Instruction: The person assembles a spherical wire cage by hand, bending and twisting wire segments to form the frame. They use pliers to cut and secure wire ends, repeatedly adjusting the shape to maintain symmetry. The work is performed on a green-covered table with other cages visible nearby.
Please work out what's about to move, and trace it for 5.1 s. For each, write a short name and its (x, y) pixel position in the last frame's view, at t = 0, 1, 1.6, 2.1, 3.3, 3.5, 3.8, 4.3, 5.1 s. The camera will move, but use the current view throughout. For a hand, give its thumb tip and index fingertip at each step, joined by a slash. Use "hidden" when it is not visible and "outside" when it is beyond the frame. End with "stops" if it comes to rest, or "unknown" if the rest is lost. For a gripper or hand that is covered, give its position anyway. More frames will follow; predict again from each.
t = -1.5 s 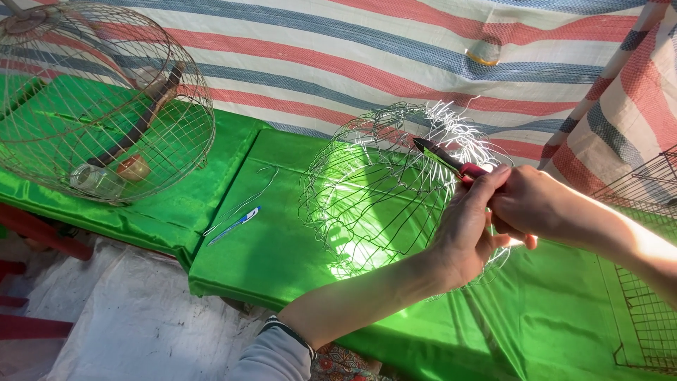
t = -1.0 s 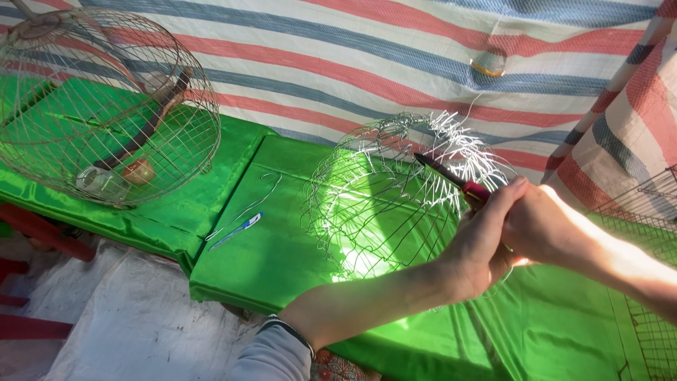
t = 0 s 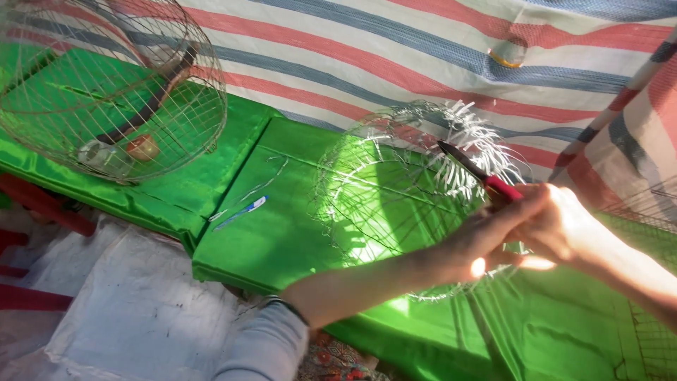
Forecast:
red-handled cutting pliers: (488, 180) (517, 179) (576, 269) (564, 282) hidden hidden hidden hidden (626, 322)
unfinished silver wire cage: (421, 199) (421, 199) (421, 199) (421, 199) (448, 200) stops
short wire offcut: hidden hidden (284, 132) (289, 149) (322, 162) stops
left hand: (542, 212)/(549, 216) (433, 69)/(432, 71) (279, 151)/(280, 150) (278, 167)/(278, 168) (437, 151)/(438, 147) (440, 153)/(445, 154) (456, 151)/(458, 151) (464, 154)/(458, 154) (465, 151)/(452, 152)
right hand: (510, 218)/(522, 222) (519, 204)/(507, 195) (563, 272)/(589, 277) (559, 293)/(589, 292) (465, 169)/(466, 158) (462, 168)/(462, 159) (464, 166)/(459, 160) (470, 170)/(458, 162) (490, 154)/(483, 146)

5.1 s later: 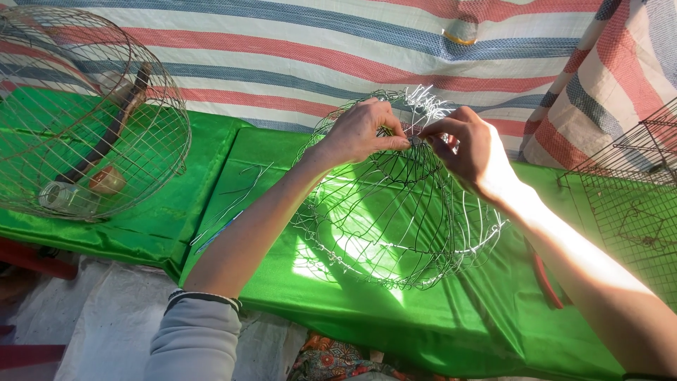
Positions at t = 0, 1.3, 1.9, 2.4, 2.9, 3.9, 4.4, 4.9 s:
left hand: (409, 141)/(399, 143) (400, 147)/(405, 141) (390, 152)/(403, 138) (399, 136)/(400, 134) (400, 139)/(400, 138) (405, 149)/(407, 138) (403, 151)/(407, 147) (410, 153)/(404, 151)
right hand: (433, 140)/(426, 134) (424, 138)/(421, 142) (421, 140)/(417, 140) (416, 130)/(419, 137) (414, 128)/(418, 136) (418, 147)/(417, 142) (419, 152)/(415, 142) (414, 164)/(416, 150)

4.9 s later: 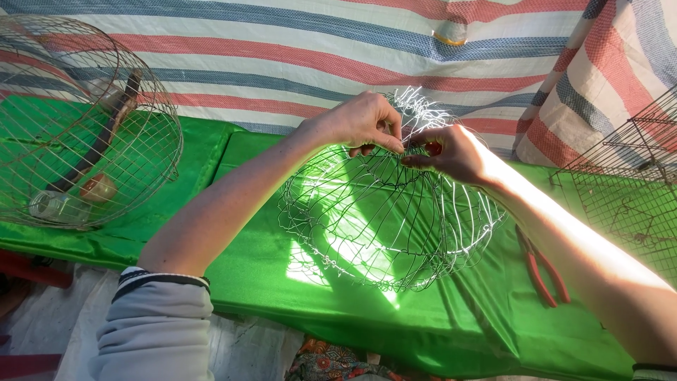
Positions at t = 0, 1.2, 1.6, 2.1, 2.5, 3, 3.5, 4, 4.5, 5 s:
left hand: (400, 153)/(394, 151) (396, 147)/(398, 142) (399, 145)/(401, 152) (396, 138)/(390, 156) (396, 138)/(384, 156) (392, 141)/(385, 156) (389, 145)/(379, 158) (390, 148)/(377, 160) (393, 150)/(381, 163) (385, 164)/(387, 157)
right hand: (404, 164)/(407, 150) (416, 149)/(412, 148) (414, 147)/(412, 154) (406, 143)/(410, 154) (401, 142)/(404, 154) (399, 144)/(403, 153) (400, 143)/(403, 151) (396, 137)/(401, 146) (399, 140)/(403, 151) (403, 137)/(409, 145)

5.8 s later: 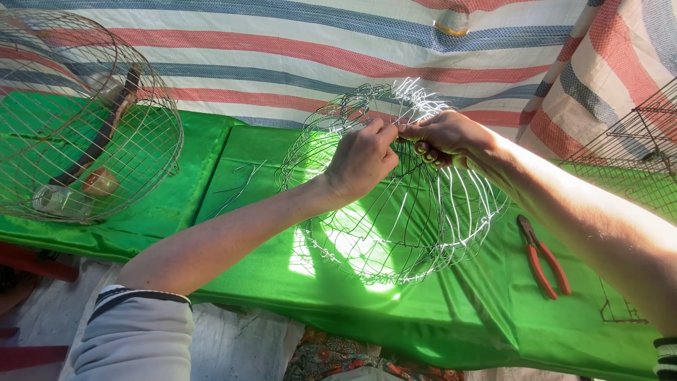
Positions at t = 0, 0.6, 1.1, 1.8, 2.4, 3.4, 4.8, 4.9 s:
left hand: (385, 147)/(392, 141) (384, 151)/(389, 148) (385, 146)/(393, 138) (387, 153)/(390, 149) (393, 154)/(394, 155) (398, 152)/(397, 152) (399, 159)/(402, 156) (394, 162)/(399, 157)
right hand: (404, 129)/(408, 136) (403, 129)/(403, 135) (404, 132)/(413, 142) (407, 132)/(417, 143) (415, 135)/(418, 136) (417, 142)/(417, 136) stops

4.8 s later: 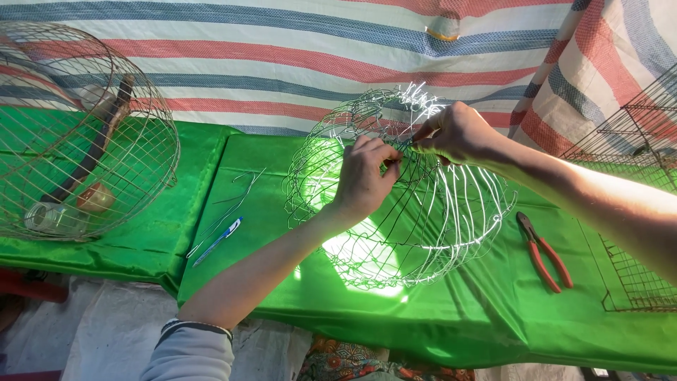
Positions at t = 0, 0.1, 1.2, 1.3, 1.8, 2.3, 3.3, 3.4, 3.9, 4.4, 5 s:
unfinished silver wire cage: (400, 187) (399, 187) (395, 186) (395, 185) (391, 184) (389, 185) (385, 189) (386, 187) (391, 183) stops
left hand: (396, 164)/(399, 161) (391, 166)/(395, 162) (383, 157)/(388, 158) (383, 164)/(387, 167) (384, 174)/(379, 182) (379, 170)/(376, 179) (385, 162)/(386, 162) (385, 164)/(385, 164) (392, 163)/(383, 160) (394, 161)/(387, 163) (395, 156)/(391, 159)
right hand: (419, 148)/(416, 142) (417, 149)/(413, 142) (407, 148)/(406, 143) (407, 149)/(406, 145) (406, 146)/(403, 140) (398, 141)/(397, 138) (395, 150)/(397, 149) (401, 153)/(399, 150) (401, 151)/(399, 143) (402, 145)/(401, 141) (395, 137)/(404, 141)

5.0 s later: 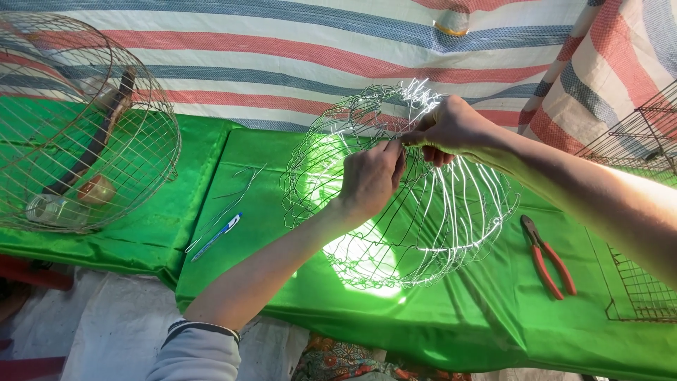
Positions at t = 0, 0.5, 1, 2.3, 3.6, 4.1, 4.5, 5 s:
left hand: (403, 160)/(399, 163) (402, 164)/(402, 165) (402, 161)/(401, 163) (378, 152)/(377, 161) (381, 161)/(384, 163) (382, 160)/(386, 160) (387, 158)/(388, 163) (390, 159)/(390, 164)
right hand: (404, 141)/(412, 145) (410, 145)/(417, 148) (407, 141)/(414, 149) (426, 125)/(426, 131) (398, 140)/(405, 140) (395, 144)/(405, 142) (399, 148)/(403, 146) (402, 144)/(404, 144)

